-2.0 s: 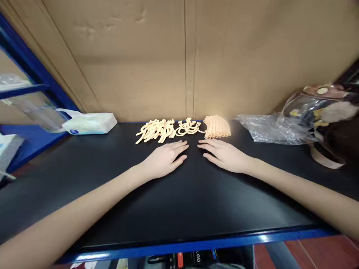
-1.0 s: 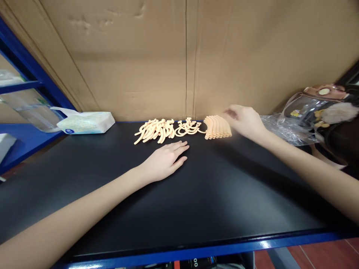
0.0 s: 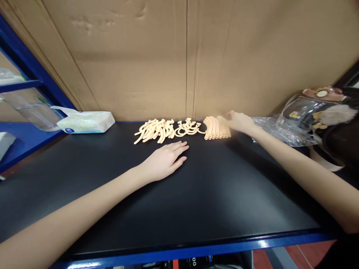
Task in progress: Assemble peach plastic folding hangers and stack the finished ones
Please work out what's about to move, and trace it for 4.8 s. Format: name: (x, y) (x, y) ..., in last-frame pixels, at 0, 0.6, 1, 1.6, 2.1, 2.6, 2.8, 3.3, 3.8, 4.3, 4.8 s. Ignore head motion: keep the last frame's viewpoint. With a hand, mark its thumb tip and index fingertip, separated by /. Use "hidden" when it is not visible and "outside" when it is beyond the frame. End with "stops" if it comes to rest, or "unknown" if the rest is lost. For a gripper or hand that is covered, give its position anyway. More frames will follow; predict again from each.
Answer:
peach curved hanger arm: hidden (224, 112) (203, 154) (193, 164) (191, 160) (190, 171) stops
peach curved hanger arm: hidden (226, 110) (203, 151) (193, 160) (191, 156) (189, 167) stops
left hand: (186, 158)/(189, 148) (185, 158)/(188, 149) (187, 157)/(189, 147) (183, 166)/(183, 164) (178, 163)/(178, 159) (177, 174)/(175, 168) (176, 175)/(174, 168) (164, 140)/(161, 140) (141, 132)/(140, 127) (141, 133)/(137, 127) (140, 137)/(139, 129)
right hand: (219, 119)/(227, 116) (225, 110)/(224, 105) (203, 156)/(197, 151) (196, 168)/(190, 158) (204, 163)/(199, 161) (203, 174)/(199, 169) (202, 175)/(198, 168) (213, 143)/(201, 147) (194, 125)/(195, 127) (191, 125)/(192, 128) (196, 130)/(196, 133)

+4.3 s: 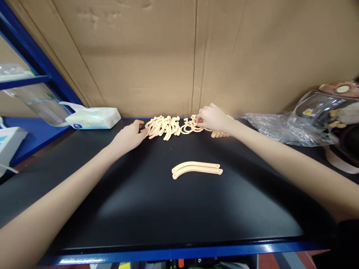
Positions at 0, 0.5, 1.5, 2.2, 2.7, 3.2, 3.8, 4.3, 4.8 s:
peach hanger hook: (198, 123) (197, 122) (207, 150) stops
peach notched S-shaped hanger piece: hidden hidden hidden (148, 127) (149, 123) (153, 120) (183, 145) (184, 143) (185, 148)
left hand: (148, 129)/(143, 123) (147, 133)/(146, 125) (145, 133)/(147, 124) (148, 133)/(149, 125) (149, 133)/(146, 125) (154, 129)/(152, 125) (178, 152)/(180, 148) (183, 144)/(184, 145) (183, 152)/(178, 154)
right hand: (198, 122)/(199, 125) (205, 127)/(204, 129) (212, 156)/(215, 157) (214, 150)/(219, 156) (215, 149)/(222, 156) (217, 146)/(219, 156) stops

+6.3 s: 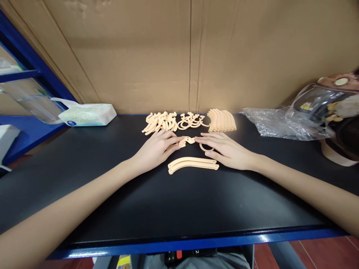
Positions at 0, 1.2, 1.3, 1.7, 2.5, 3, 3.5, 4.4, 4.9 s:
peach curved hanger arm: (194, 164) (194, 164) (194, 164) (194, 164) (194, 164) (194, 164) (195, 165) (202, 168) (203, 171)
peach hanger hook: (202, 146) (202, 146) (202, 146) (202, 146) (202, 146) (204, 148) (205, 144) (205, 127) (206, 127)
left hand: (180, 146)/(186, 138) (178, 145)/(180, 141) (179, 145)/(179, 142) (179, 145)/(179, 142) (187, 159)/(190, 152) (189, 164)/(191, 161) (190, 165)/(184, 163) (195, 172)/(188, 169) (195, 168)/(189, 166)

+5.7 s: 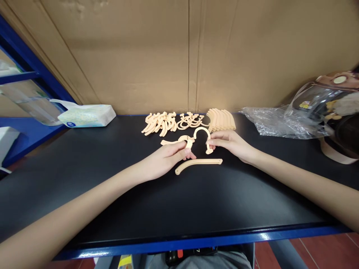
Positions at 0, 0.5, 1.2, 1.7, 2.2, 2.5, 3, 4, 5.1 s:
peach curved hanger arm: (182, 152) (187, 155) (192, 156) (192, 154) (193, 154) (195, 157) (192, 155) (193, 155) (191, 153)
left hand: (192, 149)/(195, 159) (191, 153)/(189, 162) (194, 156)/(195, 163) (192, 155)/(188, 162) (192, 156)/(191, 160) (193, 159)/(196, 158) (193, 159)/(193, 156) (194, 159)/(193, 156) (192, 155)/(195, 149)
right hand: (207, 143)/(209, 148) (207, 143)/(207, 140) (206, 143)/(202, 129) stops

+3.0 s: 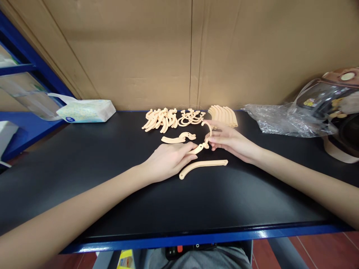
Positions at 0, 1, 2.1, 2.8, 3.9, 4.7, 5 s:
left hand: (195, 156)/(194, 152) (196, 156)/(194, 152) (194, 152)/(196, 146) (198, 156)/(200, 150) (193, 153)/(197, 145) stops

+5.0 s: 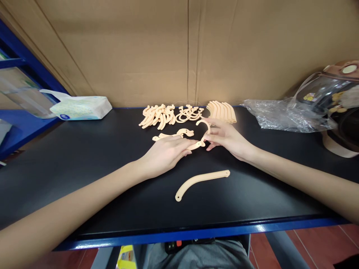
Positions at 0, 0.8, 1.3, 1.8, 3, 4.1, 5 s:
left hand: (191, 150)/(196, 144) (191, 151)/(198, 144) (192, 151)/(198, 144) (190, 150)/(198, 143) (191, 151)/(196, 145) (192, 152)/(196, 143) (182, 149)/(191, 139)

